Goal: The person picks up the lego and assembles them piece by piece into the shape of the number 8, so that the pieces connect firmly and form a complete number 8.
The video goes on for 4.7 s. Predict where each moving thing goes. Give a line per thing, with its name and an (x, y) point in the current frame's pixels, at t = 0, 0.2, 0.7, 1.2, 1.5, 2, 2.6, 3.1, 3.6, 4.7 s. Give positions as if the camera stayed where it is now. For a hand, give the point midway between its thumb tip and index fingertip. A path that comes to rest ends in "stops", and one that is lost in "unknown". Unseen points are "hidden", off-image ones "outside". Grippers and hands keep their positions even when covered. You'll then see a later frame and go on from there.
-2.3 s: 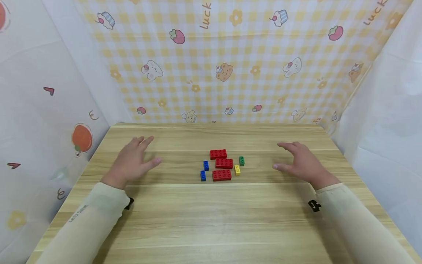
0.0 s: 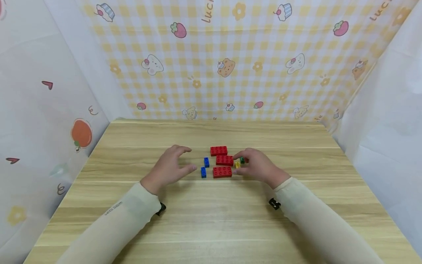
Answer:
small blue lego brick: (204, 172) (204, 172) (204, 172) (204, 172) (204, 172) (204, 172) (204, 171) (210, 168) (213, 169) (215, 168)
left hand: (191, 159) (192, 160) (196, 161) (198, 167) (198, 171) (201, 173) (201, 173) (207, 171) (210, 171) (213, 170)

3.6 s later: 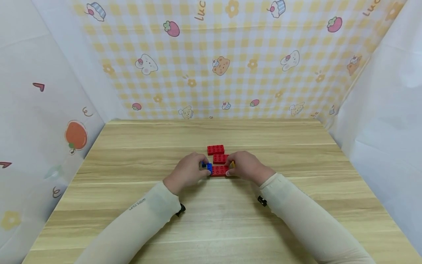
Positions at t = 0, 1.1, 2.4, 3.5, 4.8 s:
right hand: (224, 172) (224, 172) (224, 173) (233, 161) (238, 157)

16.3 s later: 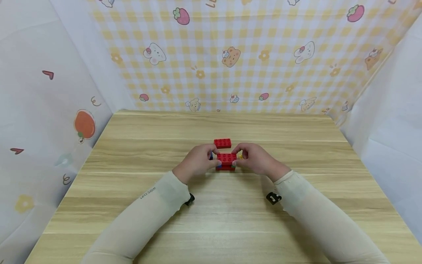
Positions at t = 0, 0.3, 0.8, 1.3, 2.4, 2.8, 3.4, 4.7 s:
left hand: (218, 160) (218, 160) (218, 161) (218, 161) (210, 150) (209, 152) (208, 155) (215, 152)

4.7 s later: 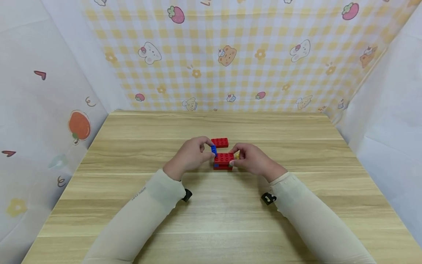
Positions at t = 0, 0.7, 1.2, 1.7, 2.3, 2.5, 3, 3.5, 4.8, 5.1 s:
right hand: (228, 160) (228, 160) (228, 160) (228, 160) (227, 160) (228, 160) (228, 160) (228, 160) (238, 158) (237, 160)

